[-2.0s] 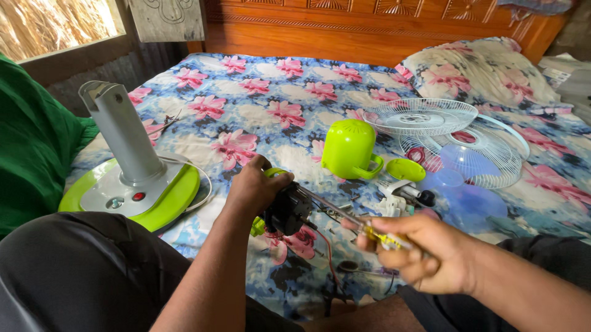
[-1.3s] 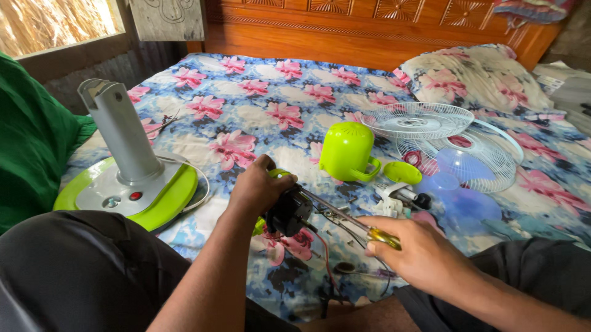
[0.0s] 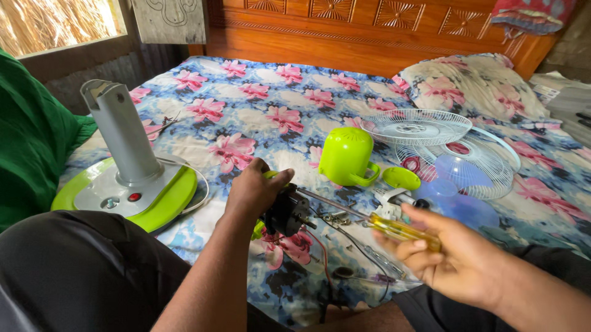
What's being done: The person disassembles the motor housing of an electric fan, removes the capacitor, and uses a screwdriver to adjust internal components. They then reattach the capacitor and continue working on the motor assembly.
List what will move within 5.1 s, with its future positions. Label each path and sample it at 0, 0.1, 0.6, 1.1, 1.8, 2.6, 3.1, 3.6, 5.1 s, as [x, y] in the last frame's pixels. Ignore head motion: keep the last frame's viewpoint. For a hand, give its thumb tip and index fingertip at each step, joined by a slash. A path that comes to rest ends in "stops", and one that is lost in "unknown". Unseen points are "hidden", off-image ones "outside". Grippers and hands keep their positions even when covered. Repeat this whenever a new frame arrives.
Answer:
black fan motor with green bracket: [284, 210] [285, 213] [286, 212] [286, 210] [285, 213] [288, 214] [287, 217] stops
yellow-handled screwdriver: [371, 219] [369, 225] [371, 229] [372, 219] [372, 225] [377, 249] [369, 233] [379, 250] [368, 237]
left hand: [291, 175]/[267, 177] [296, 182]/[268, 176] [298, 182]/[270, 175] [296, 180]/[267, 177] [298, 184]/[268, 174] [301, 186]/[271, 174] [303, 189]/[272, 178] stops
right hand: [401, 217]/[372, 232] [408, 220]/[372, 235] [404, 222]/[381, 239] [407, 214]/[370, 230] [388, 241]/[379, 232] [370, 249]/[362, 247] [368, 238]/[372, 243] [356, 232]/[353, 254] [343, 232]/[354, 237]

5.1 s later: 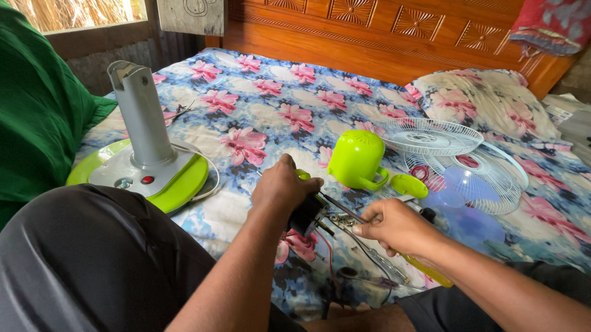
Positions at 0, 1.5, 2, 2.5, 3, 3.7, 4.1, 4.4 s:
black fan motor with green bracket: [303, 212] [302, 208] [302, 210] [301, 205] [293, 166] [300, 185] [284, 212] [292, 229]
yellow-handled screwdriver: [380, 236] [395, 242] [393, 248] [410, 237] [364, 272] [387, 232] [383, 232] [376, 223]
left hand: [321, 185]/[291, 171] [314, 179]/[280, 173] [315, 179]/[279, 175] [300, 169]/[279, 169] [266, 136]/[272, 145] [276, 157]/[279, 164] [261, 180]/[263, 176] [280, 188]/[282, 186]
right hand: [356, 229]/[366, 236] [362, 236]/[350, 214] [361, 241]/[346, 217] [390, 194]/[378, 199] [350, 236]/[341, 248] [379, 230]/[372, 223] [377, 230]/[366, 219] [378, 228]/[369, 214]

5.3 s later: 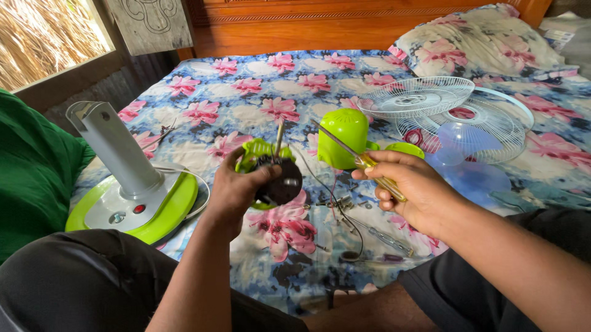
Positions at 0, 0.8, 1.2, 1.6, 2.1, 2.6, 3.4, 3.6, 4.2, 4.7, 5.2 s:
black fan motor with green bracket: [274, 178] [274, 191] [275, 192] [274, 191] [273, 189] [279, 194] [275, 190] stops
yellow-handled screwdriver: [363, 162] [337, 186] [339, 193] [337, 199] [339, 195] [342, 206] [342, 195] [339, 199] stops
left hand: [274, 171]/[252, 149] [283, 189]/[255, 172] [285, 191]/[259, 170] [283, 191]/[263, 171] [284, 195]/[266, 171] [287, 201]/[273, 174] [284, 191]/[263, 170] stops
right hand: [373, 172]/[363, 157] [351, 198]/[339, 180] [355, 201]/[345, 189] [355, 198]/[348, 213] [351, 200]/[349, 203] [353, 216]/[339, 202] [373, 180]/[360, 192] [369, 191]/[339, 208] [369, 192]/[353, 200] [369, 199]/[346, 213] [368, 197]/[343, 207]

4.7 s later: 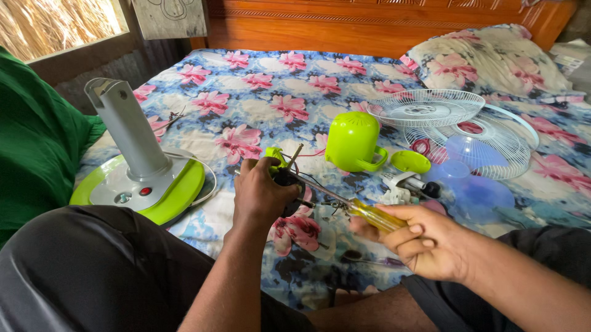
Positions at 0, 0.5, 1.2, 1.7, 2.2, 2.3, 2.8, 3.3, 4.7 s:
right hand: [381, 203]/[356, 214] [381, 200]/[355, 208] [378, 210]/[367, 191] [380, 198]/[365, 205] [388, 200]/[379, 210] [384, 209]/[372, 206] [377, 214]/[369, 207] [373, 222]/[362, 216] [386, 204]/[363, 210]

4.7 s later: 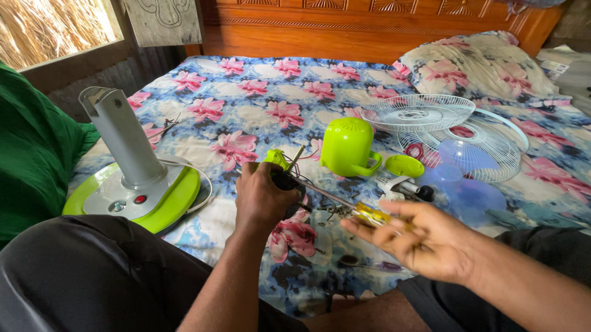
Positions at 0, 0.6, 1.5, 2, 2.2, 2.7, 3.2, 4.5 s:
yellow-handled screwdriver: [355, 209] [364, 208] [352, 200] [345, 196] [350, 191] [351, 200] [359, 197] [367, 200]
left hand: [297, 195]/[277, 170] [300, 196]/[283, 169] [291, 194]/[273, 174] [285, 188]/[265, 173] [286, 191]/[267, 175] [293, 190]/[271, 174] [297, 192]/[276, 173] [299, 195]/[280, 175]
right hand: [380, 208]/[357, 215] [372, 215]/[352, 215] [391, 201]/[379, 225] [383, 191]/[377, 211] [383, 209]/[370, 191] [381, 194]/[358, 211] [391, 198]/[382, 193] [379, 215]/[372, 191]

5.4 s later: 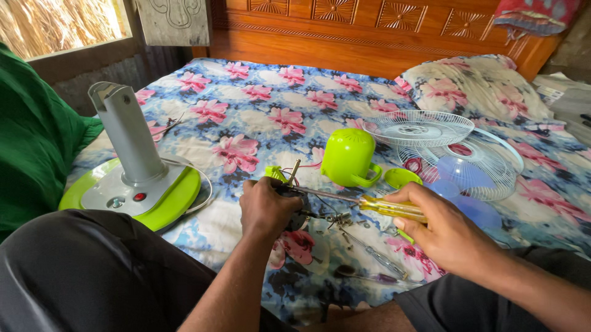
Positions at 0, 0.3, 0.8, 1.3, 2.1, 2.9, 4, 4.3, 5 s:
black fan motor with green bracket: [289, 200] [290, 196] [285, 198] [290, 201] [307, 203] [311, 211] [325, 222] stops
yellow-handled screwdriver: [361, 201] [362, 211] [359, 215] [367, 233] [371, 257] stops
left hand: [300, 201]/[282, 185] [300, 200]/[281, 184] [298, 206]/[280, 188] [301, 215]/[284, 194] [317, 222]/[304, 196] [320, 205]/[294, 189] [308, 210]/[301, 192] [311, 208]/[305, 191] [323, 210]/[306, 202]
right hand: [404, 214]/[396, 205] [395, 205]/[381, 217] [363, 215]/[365, 214] [347, 223]/[348, 229] [333, 206]/[331, 198] [334, 198]/[331, 205] [331, 208]/[337, 217] [335, 206]/[337, 214] [334, 218]/[335, 216]

